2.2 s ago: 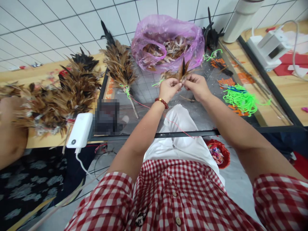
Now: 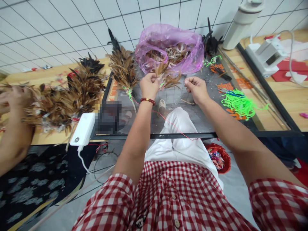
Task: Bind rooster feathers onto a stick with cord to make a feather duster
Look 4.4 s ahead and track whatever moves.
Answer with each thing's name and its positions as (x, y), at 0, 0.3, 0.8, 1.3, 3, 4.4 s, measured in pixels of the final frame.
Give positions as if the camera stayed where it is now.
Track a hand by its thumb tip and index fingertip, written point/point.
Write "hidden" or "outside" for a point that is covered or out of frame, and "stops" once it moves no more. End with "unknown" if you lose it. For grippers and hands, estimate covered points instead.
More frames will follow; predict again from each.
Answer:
small bunch of brown feathers: (160, 71) (142, 79) (149, 81) hidden hidden hidden
brown feather bundle with green cord: (169, 80) (169, 80) (171, 80) (150, 82) (148, 85) (148, 85)
left hand: (161, 79)/(161, 77) (143, 85)/(143, 81) (166, 87)/(167, 81) (146, 92)/(147, 89) (185, 86)/(185, 87) (187, 89)/(186, 91)
right hand: (181, 78)/(185, 83) (180, 80)/(185, 84) (178, 82)/(183, 84) (179, 83)/(182, 85) (217, 71)/(214, 72) (180, 77)/(186, 79)

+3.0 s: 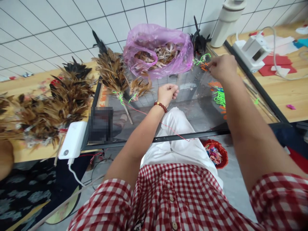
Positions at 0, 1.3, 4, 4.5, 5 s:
handful of loose brown feathers: hidden hidden hidden (171, 55) (171, 70)
left hand: (176, 87)/(177, 88) (179, 90)/(178, 92) (174, 86)/(175, 88) (174, 84)/(174, 86) (170, 83)/(172, 85)
right hand: (206, 71)/(204, 72) (170, 79)/(177, 80) unknown

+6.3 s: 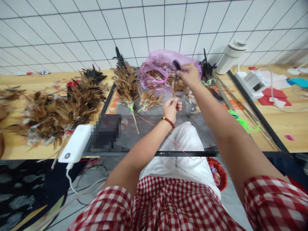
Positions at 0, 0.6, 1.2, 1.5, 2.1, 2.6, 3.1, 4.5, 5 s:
broad black feather: (177, 65) (202, 55) (219, 71) hidden hidden hidden hidden hidden hidden
slender dark feather: hidden hidden hidden hidden (190, 88) (196, 91) hidden hidden hidden
left hand: (176, 98)/(178, 99) (178, 98)/(179, 99) (179, 99)/(180, 100) (180, 99)/(180, 100) (185, 101)/(185, 103) (192, 104)/(189, 107) (188, 102)/(188, 104) (173, 93)/(174, 96) (174, 95)/(175, 97)
right hand: (177, 73)/(176, 75) (200, 61)/(205, 61) (218, 73)/(218, 73) (207, 88)/(211, 87) (191, 91)/(190, 90) (194, 82)/(197, 86) unknown

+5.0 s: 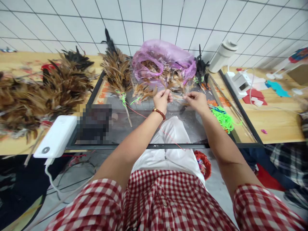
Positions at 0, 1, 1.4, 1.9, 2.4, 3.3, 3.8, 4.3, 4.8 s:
fan-shaped bunch of tan feathers: (164, 83) (165, 83) (168, 83) (173, 87) (168, 82) (171, 82) (175, 84) (186, 95) (173, 81)
left hand: (169, 89)/(170, 91) (173, 87)/(172, 90) (173, 89)/(172, 92) (179, 92)/(178, 94) (171, 89)/(171, 91) (174, 91)/(173, 94) (176, 93)/(176, 95) (180, 103)/(182, 104) (177, 90)/(176, 94)
right hand: (184, 98)/(185, 100) (182, 96)/(182, 97) (181, 94)/(181, 97) (177, 93)/(178, 97) (179, 101)/(178, 102) (192, 103)/(191, 102) (188, 99)/(185, 100) (185, 102)/(181, 102) (192, 97)/(193, 99)

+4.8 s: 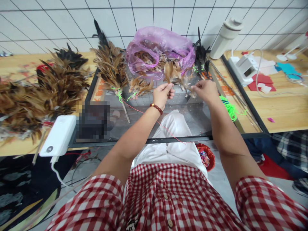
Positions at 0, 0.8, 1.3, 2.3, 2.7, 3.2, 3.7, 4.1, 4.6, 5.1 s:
fan-shaped bunch of tan feathers: (169, 73) (174, 76) (167, 74) (180, 82) (184, 80) (173, 76) (167, 74) (164, 74) (173, 77) (180, 83)
left hand: (174, 82)/(173, 86) (179, 86)/(178, 90) (173, 84)/(173, 88) (180, 91)/(177, 94) (182, 92)/(181, 96) (178, 86)/(177, 90) (174, 83)/(173, 85) (172, 82)/(171, 83) (178, 85)/(175, 89) (183, 94)/(180, 96)
right hand: (191, 88)/(193, 90) (174, 87)/(179, 90) (176, 89)/(175, 84) (181, 87)/(179, 82) (177, 88)/(180, 93) (176, 92)/(180, 79) (181, 85)/(184, 83) (184, 88)/(187, 89) (174, 92)/(180, 93) (177, 87)/(182, 91)

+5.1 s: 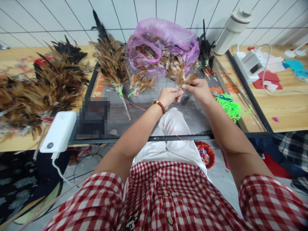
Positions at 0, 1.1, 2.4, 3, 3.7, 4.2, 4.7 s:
fan-shaped bunch of tan feathers: (183, 79) (169, 71) (171, 72) (173, 69) (181, 79) (166, 68) (177, 74)
left hand: (186, 91)/(182, 93) (178, 82)/(175, 87) (182, 82)/(177, 85) (176, 80)/(175, 82) (183, 91)/(180, 93) (175, 77)/(172, 83) (183, 82)/(178, 89)
right hand: (179, 83)/(185, 88) (193, 80)/(191, 79) (183, 85)/(178, 87) (173, 90)/(174, 84) (181, 87)/(184, 91) (174, 92)/(178, 90) (176, 85)/(180, 87)

